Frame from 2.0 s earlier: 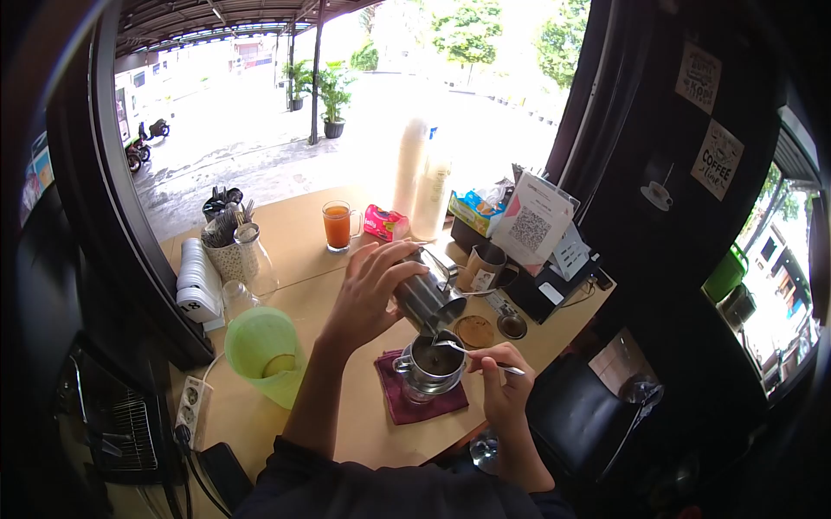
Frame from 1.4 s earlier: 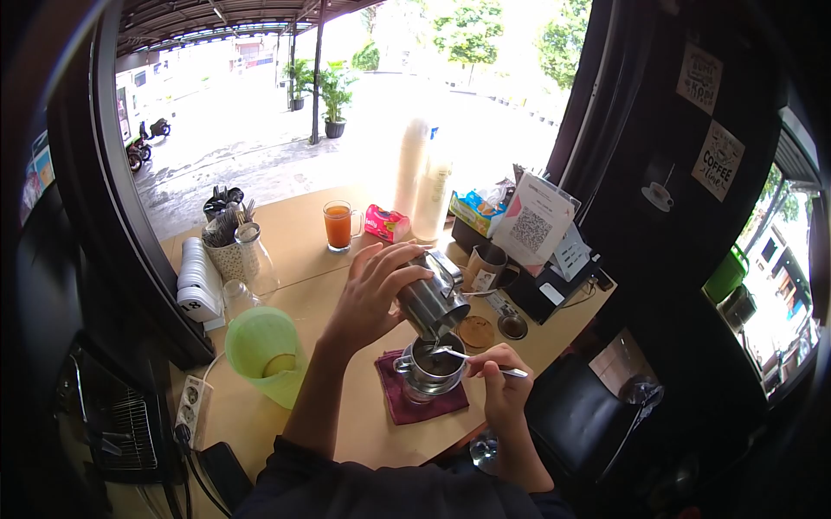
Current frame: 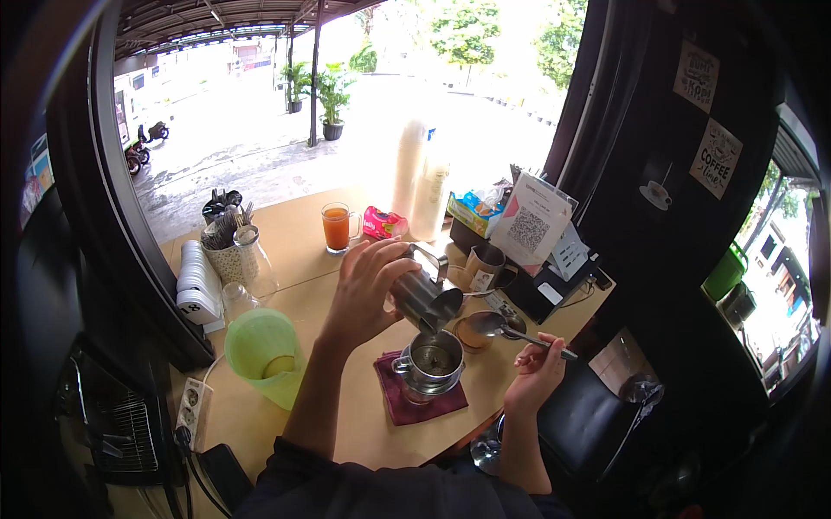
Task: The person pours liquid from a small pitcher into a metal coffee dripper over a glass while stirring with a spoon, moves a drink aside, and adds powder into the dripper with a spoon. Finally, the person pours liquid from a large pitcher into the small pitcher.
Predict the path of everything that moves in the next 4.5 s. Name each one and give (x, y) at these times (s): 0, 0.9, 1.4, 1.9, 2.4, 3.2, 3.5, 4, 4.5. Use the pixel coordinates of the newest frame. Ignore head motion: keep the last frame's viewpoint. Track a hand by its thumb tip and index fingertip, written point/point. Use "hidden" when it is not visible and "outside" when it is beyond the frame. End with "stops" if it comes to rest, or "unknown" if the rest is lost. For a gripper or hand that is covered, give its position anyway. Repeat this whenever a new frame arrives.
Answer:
small steel pitcher: (426, 297) (417, 275) (411, 268) (392, 293) (361, 341) (354, 337) stops
metal spoon: (519, 336) (491, 341) (490, 342) (491, 345) (489, 344) (487, 342) (488, 342) (482, 335) (482, 335)
left hand: (411, 306)/(414, 262) (405, 304)/(393, 245) (413, 299)/(387, 240) (418, 327)/(377, 277) (384, 364)/(346, 332) (377, 363)/(335, 326) (373, 362)/(330, 331) (424, 404)/(392, 336) (430, 397)/(415, 341)
right hand: (562, 342)/(540, 338) (509, 345)/(505, 344) (510, 361)/(518, 359) (499, 365)/(513, 357) (500, 365)/(509, 359) (497, 367)/(505, 363) (497, 368)/(505, 362) (507, 357)/(518, 345) (475, 292)/(479, 279)

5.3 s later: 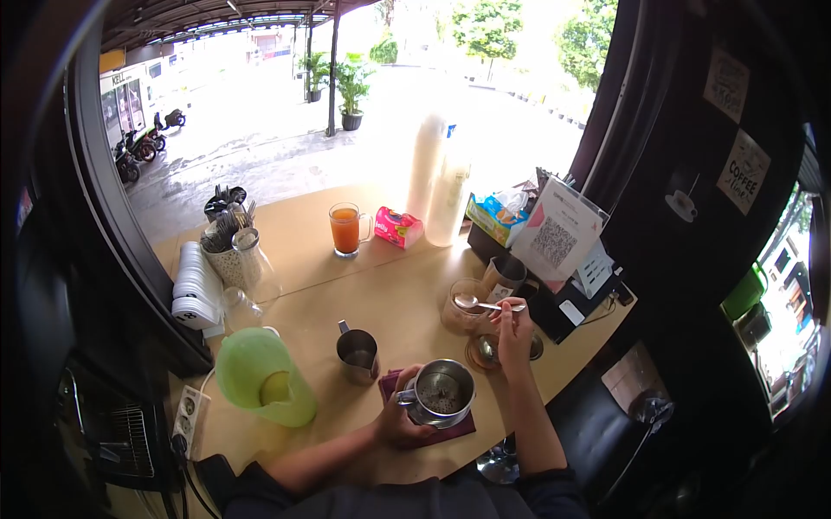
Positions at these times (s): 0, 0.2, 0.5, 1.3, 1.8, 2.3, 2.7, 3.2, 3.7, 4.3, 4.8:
metal powder spoon: (488, 305) (488, 305) (484, 307) (519, 321) (489, 396) (482, 402) (530, 332) (486, 307) (490, 310) (510, 352) (496, 392)
right hand: (504, 305)/(499, 306) (505, 303)/(500, 305) (496, 302)/(492, 305) (560, 318)/(546, 321) (522, 407)/(515, 402) (502, 418)/(496, 411) (571, 341)/(556, 339) (501, 297)/(496, 301) (516, 298)/(509, 303) (562, 339)/(548, 344) (546, 377)/(529, 379)

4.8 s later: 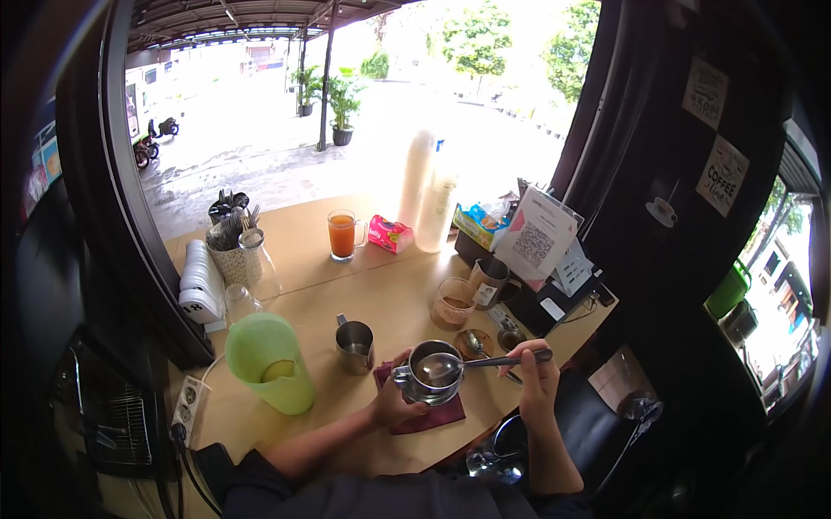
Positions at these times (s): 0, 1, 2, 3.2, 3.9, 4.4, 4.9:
metal powder spoon: (482, 362) (478, 372) (467, 370) (471, 300) (485, 300) (491, 369) (474, 380)
right hand: (525, 350)/(511, 354) (510, 375)/(504, 373) (483, 386)/(483, 382) (483, 290)/(480, 296) (512, 292)/(506, 296) (538, 374)/(529, 371) (487, 396)/(489, 390)

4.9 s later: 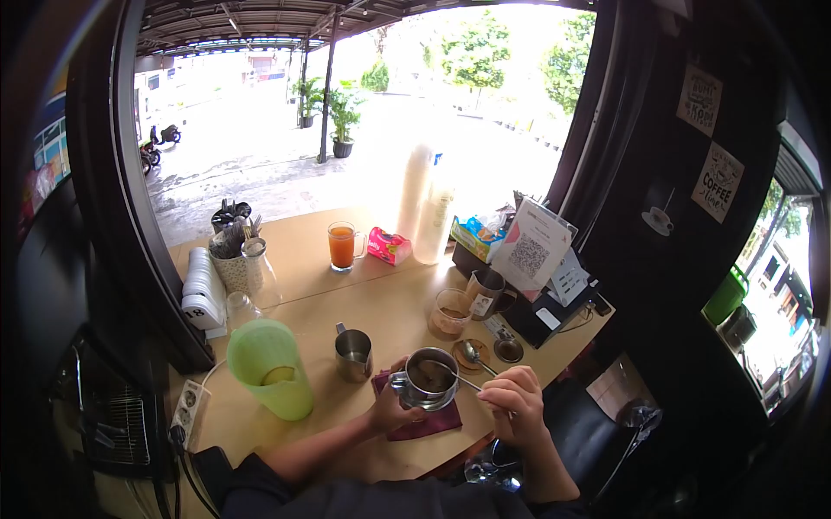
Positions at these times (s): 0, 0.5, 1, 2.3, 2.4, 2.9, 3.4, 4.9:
metal powder spoon: (469, 384) (469, 387) (463, 386) (470, 319) stops
left hand: (426, 413)/(410, 355) (427, 411)/(410, 355) (428, 412)/(411, 357) (426, 411)/(413, 358) (429, 411)/(412, 359) (420, 408)/(417, 377) (396, 413)/(397, 369) (280, 394)/(229, 376)
right hand: (481, 400)/(483, 394) (481, 402)/(481, 398) (479, 401)/(478, 398) (488, 323)/(488, 316) (488, 334)/(489, 326) (450, 402)/(448, 374) (433, 400)/(440, 375) (329, 379)/(377, 351)

